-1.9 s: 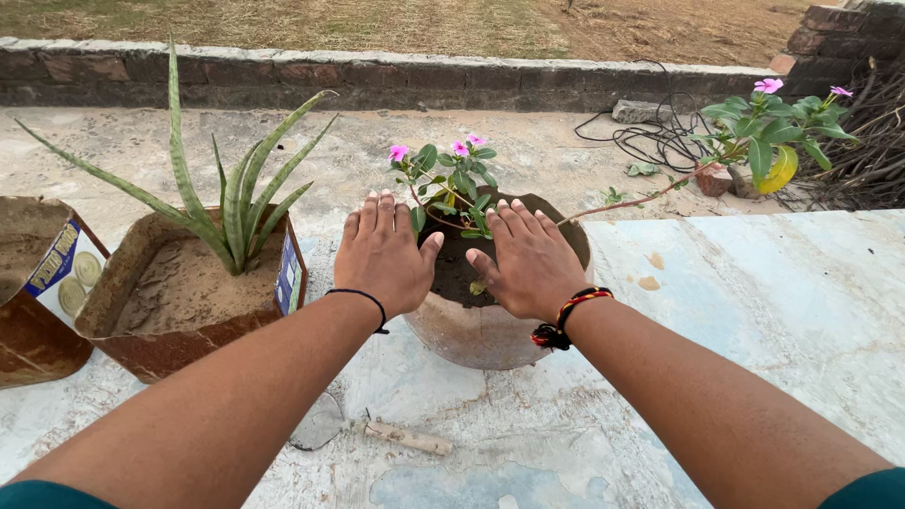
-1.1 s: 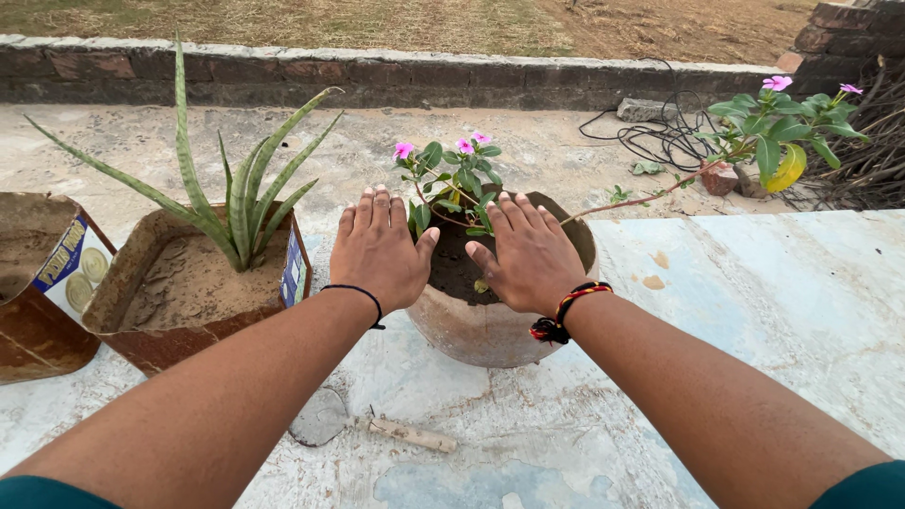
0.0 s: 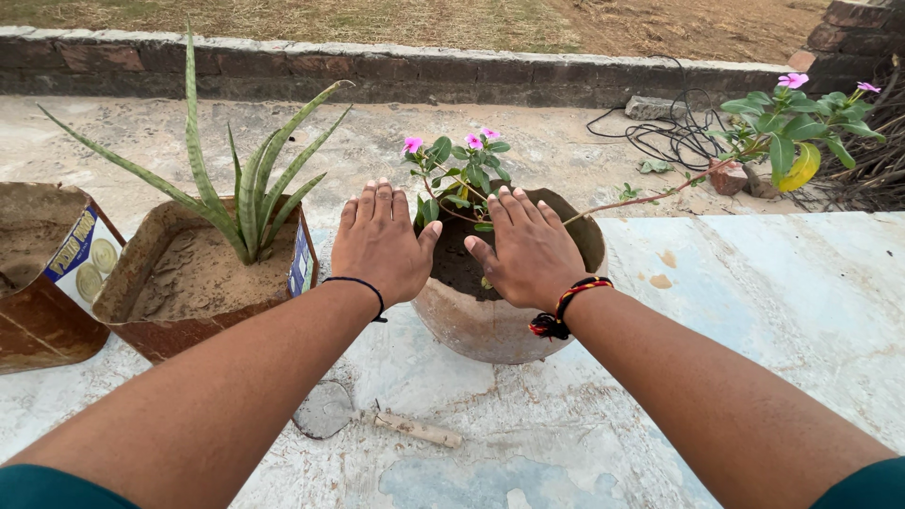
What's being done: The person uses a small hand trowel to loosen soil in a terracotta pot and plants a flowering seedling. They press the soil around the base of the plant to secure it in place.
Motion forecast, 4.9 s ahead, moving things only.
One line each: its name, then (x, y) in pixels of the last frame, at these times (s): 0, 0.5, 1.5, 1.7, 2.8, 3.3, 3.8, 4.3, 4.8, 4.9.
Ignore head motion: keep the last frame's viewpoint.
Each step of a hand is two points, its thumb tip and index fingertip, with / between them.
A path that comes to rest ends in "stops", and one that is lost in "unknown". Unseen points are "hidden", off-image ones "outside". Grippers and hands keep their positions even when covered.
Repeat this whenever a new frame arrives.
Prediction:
hand trowel with wooden handle: (372, 417) (372, 417) (372, 417) (372, 417) (372, 417) (369, 413) (371, 408) (363, 376) (341, 305) (338, 273)
left hand: (436, 225)/(394, 187) (432, 224)/(391, 188) (398, 221)/(358, 187) (366, 245)/(327, 219) (362, 370)/(349, 338) (350, 416)/(364, 382) (360, 410)/(360, 413) (365, 386)/(354, 382) (354, 318)/(338, 318) (358, 278)/(334, 280)
right hand: (471, 240)/(497, 196) (465, 239)/(492, 195) (402, 225)/(429, 185) (355, 261)/(378, 219) (371, 392)/(388, 359) (393, 441)/(399, 421) (400, 411)/(391, 417) (375, 370)/(380, 373) (360, 319)/(336, 251) (374, 300)/(351, 230)

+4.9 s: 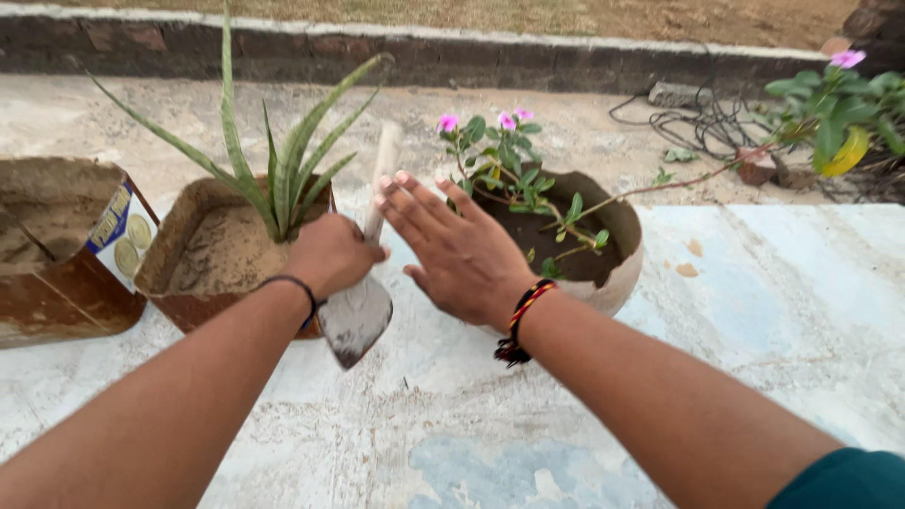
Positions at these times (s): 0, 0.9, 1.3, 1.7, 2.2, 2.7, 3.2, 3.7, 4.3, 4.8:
hand trowel with wooden handle: (368, 246) (443, 115) (494, 122) (509, 123) (525, 127) (518, 113) (525, 138) (519, 124) (521, 105) (523, 114)
small seedling with pink flowers: (496, 161) (496, 161) (508, 150) (477, 139) (485, 143) (509, 149) (506, 159) (499, 152) (504, 148) (503, 140)
left hand: (386, 253)/(361, 255) (446, 116)/(440, 119) (503, 133)/(501, 137) (525, 154)/(520, 155) (534, 166)/(527, 170) (523, 109)/(516, 130) (514, 136)/(510, 164) (494, 133)/(493, 158) (505, 129)/(500, 166) (513, 141)/(503, 173)
right hand: (406, 272)/(385, 201) (501, 182)/(515, 146) (517, 205)/(528, 197) (513, 212)/(520, 190) (511, 210)/(520, 188) (501, 214)/(517, 166) (511, 218)/(527, 158) (521, 207)/(532, 154) (520, 210)/(518, 161) (510, 210)/(507, 193)

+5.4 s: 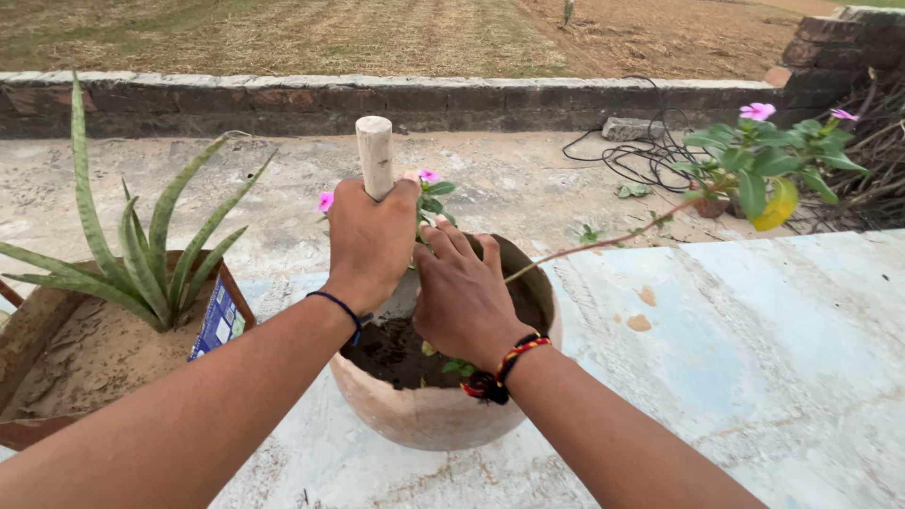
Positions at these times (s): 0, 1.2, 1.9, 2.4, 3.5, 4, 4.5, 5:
hand trowel with wooden handle: (382, 212) (401, 203) (409, 204) (399, 218) (396, 219) (405, 228) (409, 229) (412, 240)
small seedling with pink flowers: (426, 206) (433, 198) (363, 204) (384, 197) (428, 214) (391, 205) (392, 200) (404, 200)
left hand: (408, 181)/(407, 221) (424, 167)/(425, 194) (435, 177)/(426, 205) (427, 196)/(414, 237) (426, 195)/(418, 229) (433, 214)/(422, 235) (434, 224)/(423, 233) (431, 247)/(418, 265)
right hand: (426, 297)/(417, 249) (426, 254)/(428, 219) (409, 286)/(416, 238) (409, 295)/(403, 241) (430, 293)/(441, 231) (435, 302)/(444, 236) (439, 297)/(444, 234) (444, 297)/(447, 238)

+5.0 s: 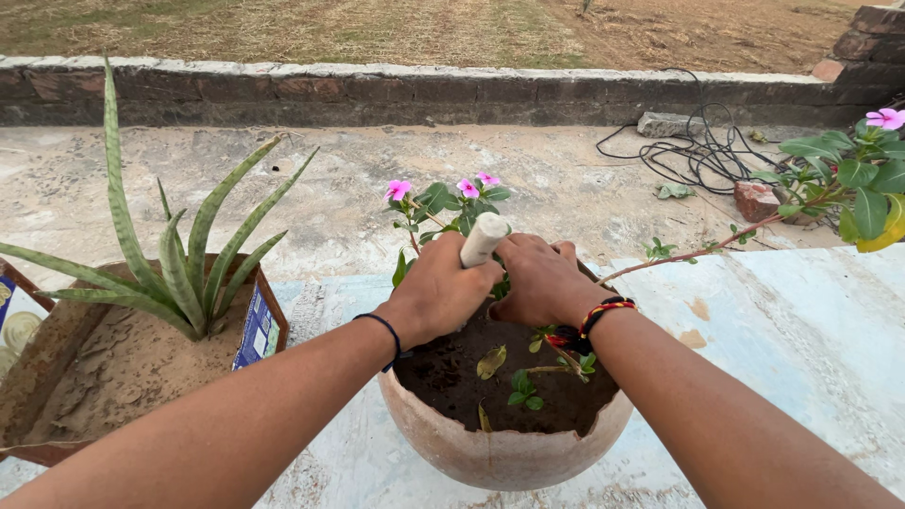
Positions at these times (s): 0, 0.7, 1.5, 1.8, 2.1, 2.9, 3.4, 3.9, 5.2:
hand trowel with wooden handle: (471, 262) (454, 250) (456, 239) (450, 245) (451, 242) (460, 247) (461, 241) (466, 251) (468, 253)
small seedling with pink flowers: (451, 212) (439, 204) (446, 206) (468, 211) (483, 203) (500, 188) (497, 191) (524, 183) (509, 209)
left hand: (493, 271)/(477, 289) (480, 247)/(467, 270) (500, 237)/(453, 261) (484, 247)/(440, 265) (480, 242)/(447, 258) (481, 252)/(458, 253) (482, 247)/(461, 249) (489, 255)/(470, 258) (487, 262)/(467, 258)
right hand: (496, 319)/(497, 254) (481, 314)/(478, 248) (466, 335)/(457, 280) (472, 317)/(475, 292) (496, 277)/(494, 261) (504, 277)/(498, 245) (504, 292)/(487, 264) (510, 282)/(503, 246) (496, 303)/(493, 269)

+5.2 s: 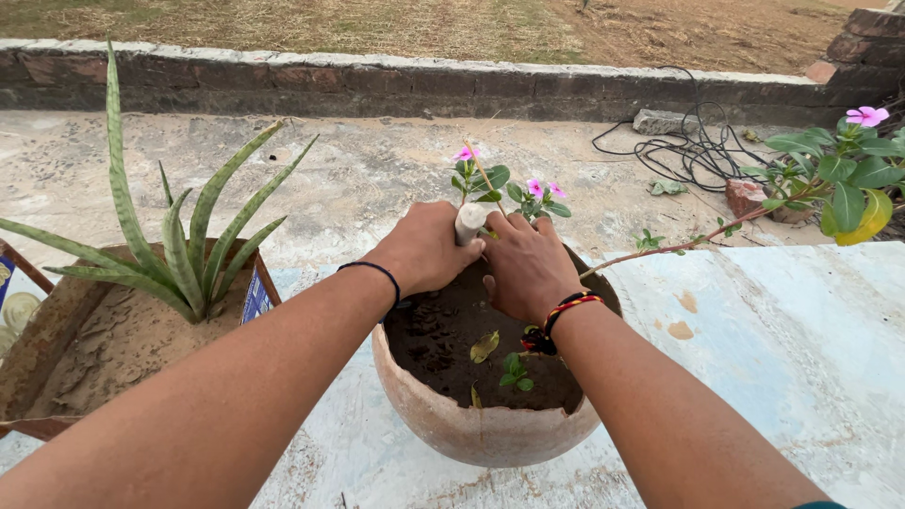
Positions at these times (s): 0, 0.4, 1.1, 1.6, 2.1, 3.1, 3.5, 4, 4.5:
hand trowel with wooden handle: (465, 238) (465, 232) (458, 227) (459, 220) (466, 221) (464, 244) (462, 247) (464, 246) (460, 215)
left hand: (483, 246)/(464, 242) (480, 240)/(464, 237) (475, 232)/(452, 226) (475, 231)/(453, 226) (483, 224)/(459, 217) (468, 250)/(460, 252) (463, 252)/(456, 250) (479, 229)/(470, 232) (490, 202)/(464, 198)
right hand: (491, 287)/(489, 254) (482, 283)/(491, 254) (490, 292)/(483, 247) (492, 292)/(481, 241) (491, 286)/(478, 243) (510, 286)/(487, 267) (506, 287)/(499, 271) (507, 281)/(496, 266) (508, 285)/(505, 276)

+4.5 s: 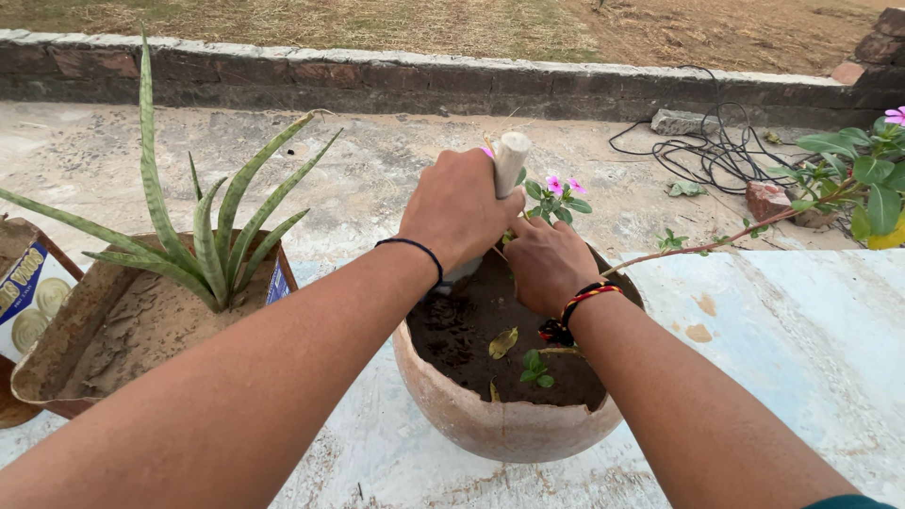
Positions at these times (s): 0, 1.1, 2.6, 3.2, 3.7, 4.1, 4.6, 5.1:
hand trowel with wooden handle: (484, 209) (481, 211) (483, 222) (496, 216) (460, 210) (476, 217) (485, 221) (494, 224)
left hand: (514, 197)/(487, 192) (495, 209)/(472, 205) (505, 219)/(481, 219) (515, 212)/(491, 208) (482, 205)/(451, 209) (498, 213)/(474, 213) (493, 216)/(481, 219) (497, 221)/(486, 235)
right hand: (528, 280)/(524, 271) (519, 279)/(519, 273) (527, 268)/(517, 265) (526, 264)/(518, 251) (522, 262)/(520, 253) (525, 265)/(528, 256) (533, 265)/(537, 256) (541, 262)/(543, 260)

